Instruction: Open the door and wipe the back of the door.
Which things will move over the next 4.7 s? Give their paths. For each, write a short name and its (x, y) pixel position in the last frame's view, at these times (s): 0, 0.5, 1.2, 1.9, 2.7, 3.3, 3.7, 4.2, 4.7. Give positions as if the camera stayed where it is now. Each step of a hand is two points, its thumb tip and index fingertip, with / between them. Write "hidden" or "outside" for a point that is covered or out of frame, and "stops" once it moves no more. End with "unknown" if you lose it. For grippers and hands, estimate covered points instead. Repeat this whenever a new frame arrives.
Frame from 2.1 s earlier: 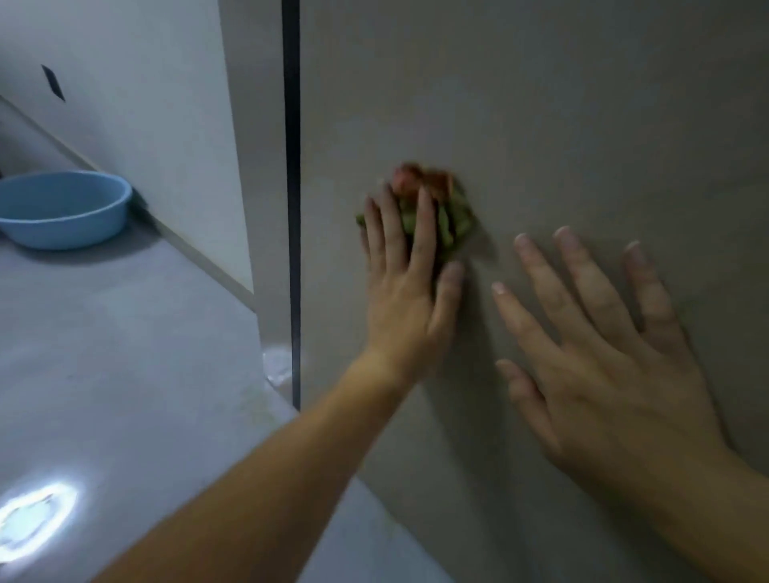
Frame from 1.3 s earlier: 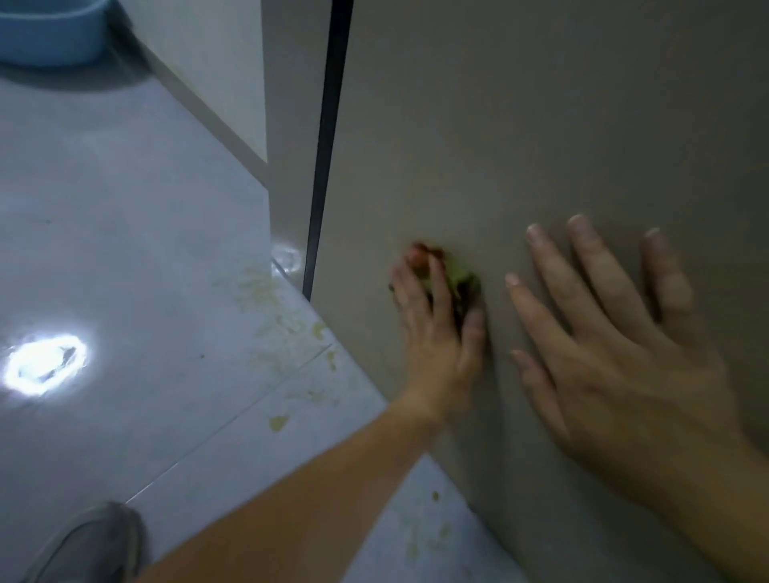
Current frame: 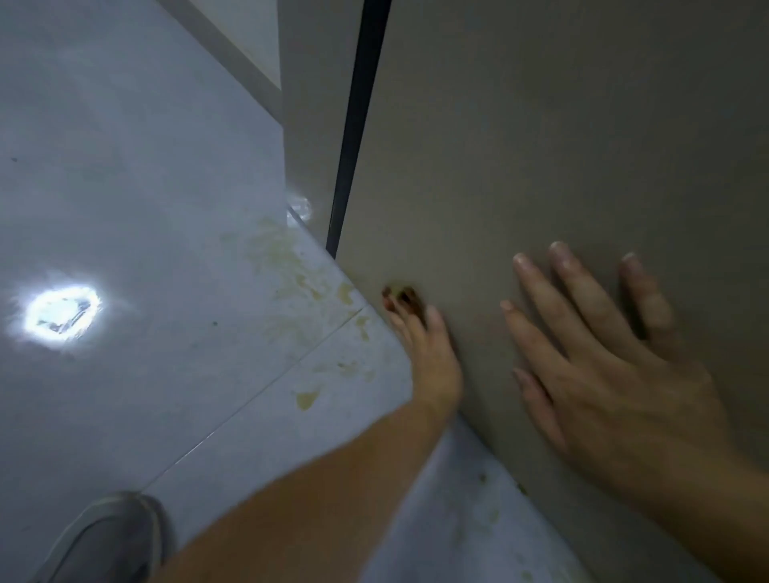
green and orange towel: (405, 302) (429, 351) hidden hidden hidden hidden hidden hidden hidden
left hand: (413, 303)/(389, 293) (471, 360)/(441, 342) unknown

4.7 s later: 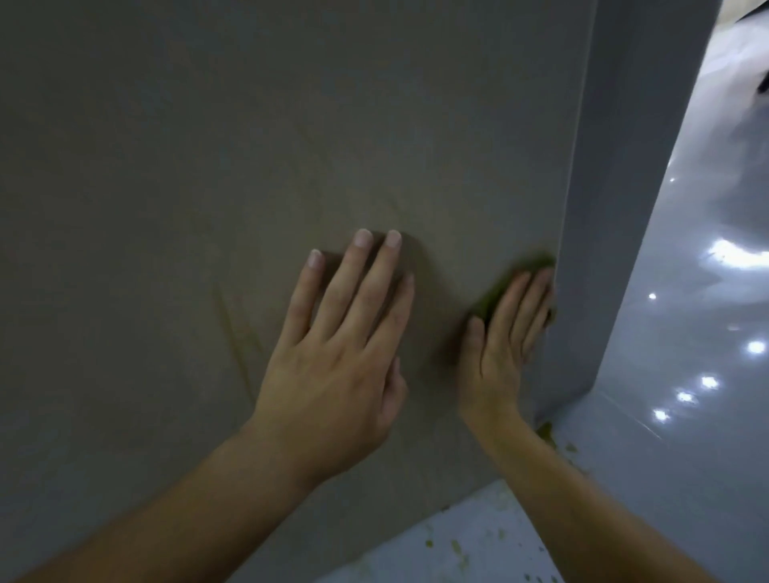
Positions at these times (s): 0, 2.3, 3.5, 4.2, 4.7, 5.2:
green and orange towel: (513, 296) (493, 413) (449, 487) (403, 297) (335, 293) (299, 279)
left hand: (387, 353)/(395, 268) (395, 428)/(414, 368) (352, 449)/(383, 391) (263, 395)/(274, 319) (252, 379)/(249, 303) (212, 401)/(186, 316)
right hand: (484, 310)/(534, 269) (472, 415)/(505, 402) (466, 458)/(479, 477) (361, 349)/(374, 279) (321, 353)/(285, 290) (308, 331)/(248, 282)

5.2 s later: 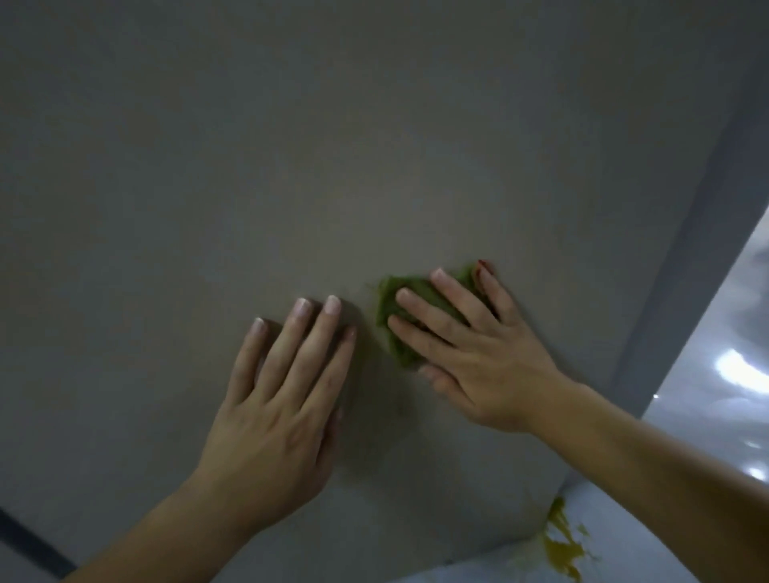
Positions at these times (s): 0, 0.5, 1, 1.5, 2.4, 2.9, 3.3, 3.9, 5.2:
green and orange towel: (428, 310) (340, 226) (457, 258) (525, 228) (450, 428) (464, 495) (418, 540) (413, 545) (297, 307)
left hand: (332, 396)/(340, 320) (301, 434)/(310, 349) (338, 425)/(350, 346) (361, 448)/(377, 379) (371, 503)/(396, 437) (379, 509)/(403, 445) (375, 509)/(402, 447) (365, 508)/(395, 450) (178, 462)/(163, 359)
right hand: (420, 355)/(390, 303) (348, 279)/(296, 215) (429, 304)/(425, 232) (487, 271)/(520, 208) (419, 458)/(435, 415) (439, 491)/(475, 491) (439, 527)/(429, 535) (434, 530)/(414, 522) (278, 367)/(252, 295)

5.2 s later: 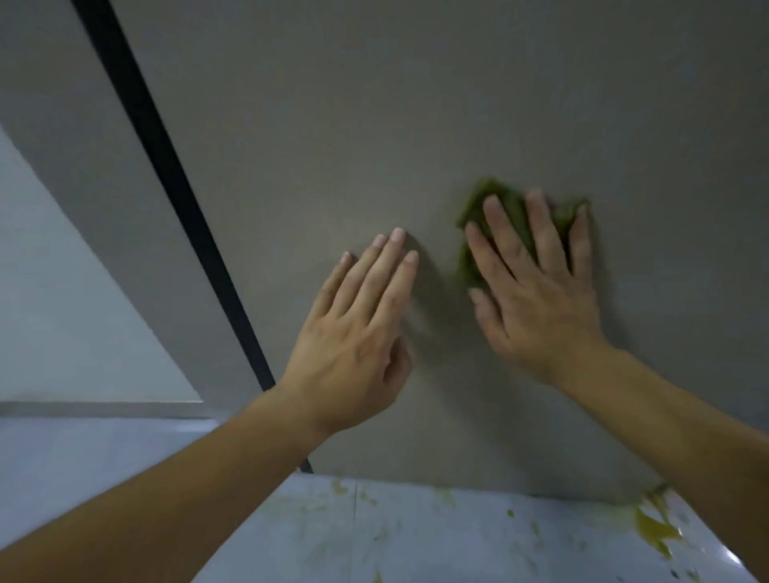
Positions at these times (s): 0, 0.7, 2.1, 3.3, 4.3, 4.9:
green and orange towel: (514, 228) (419, 300) (478, 455) (451, 474) (364, 235) (304, 263)
left hand: (394, 335)/(403, 252) (313, 326)/(307, 252) (389, 408)/(422, 366) (392, 428)/(435, 394) (261, 337)/(263, 264) (233, 315)/(220, 256)
right hand: (477, 280)/(479, 211) (410, 329)/(376, 286) (494, 438)/(509, 450) (455, 465)/(461, 470) (325, 279)/(329, 215) (297, 319)/(265, 278)

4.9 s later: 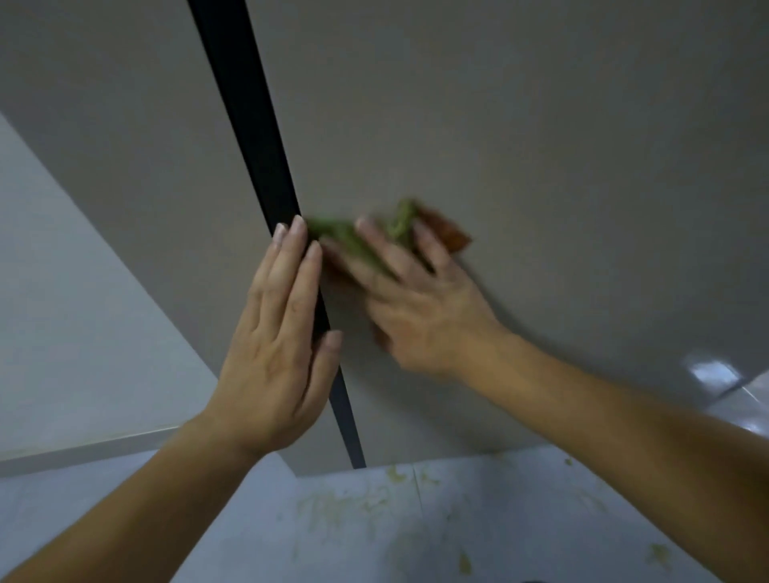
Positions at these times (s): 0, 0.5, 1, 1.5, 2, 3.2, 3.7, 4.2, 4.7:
green and orange towel: (382, 238) (492, 300) (449, 407) (459, 441) (455, 445) (474, 377) (393, 379) (497, 427) (388, 458)
left hand: (328, 312)/(306, 239) (390, 359)/(409, 298) (383, 412)/(413, 363) (406, 418)/(439, 378) (387, 433)/(416, 385) (330, 429)/(331, 373) (324, 444)/(328, 389) (357, 448)/(361, 399) (325, 478)/(338, 423)
right hand: (380, 306)/(338, 263) (459, 341)/(447, 299) (456, 434)/(431, 409) (440, 439)/(478, 441) (447, 435)/(474, 433) (421, 410)/(451, 362) (391, 410)/(355, 385) (472, 442)/(508, 420) (375, 447)/(377, 451)

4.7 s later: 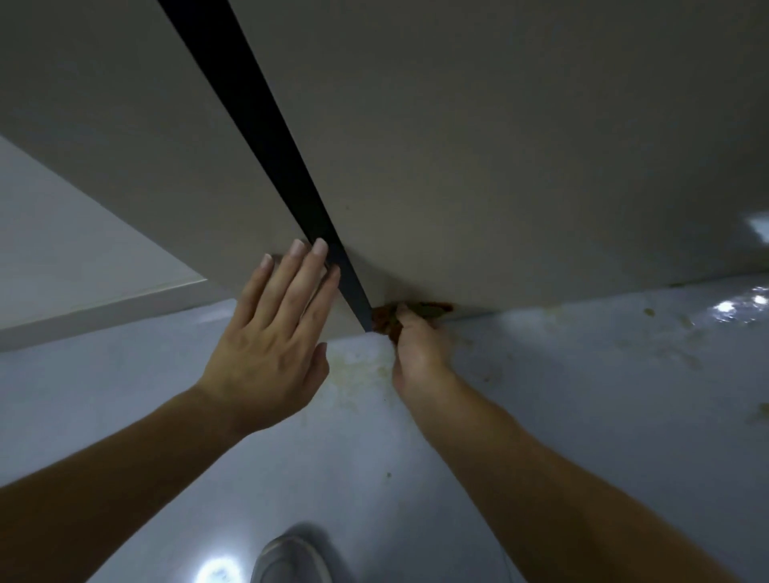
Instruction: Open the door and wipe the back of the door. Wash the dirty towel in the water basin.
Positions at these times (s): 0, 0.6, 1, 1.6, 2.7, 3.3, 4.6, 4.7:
green and orange towel: (407, 316) (516, 247) hidden hidden outside outside outside outside

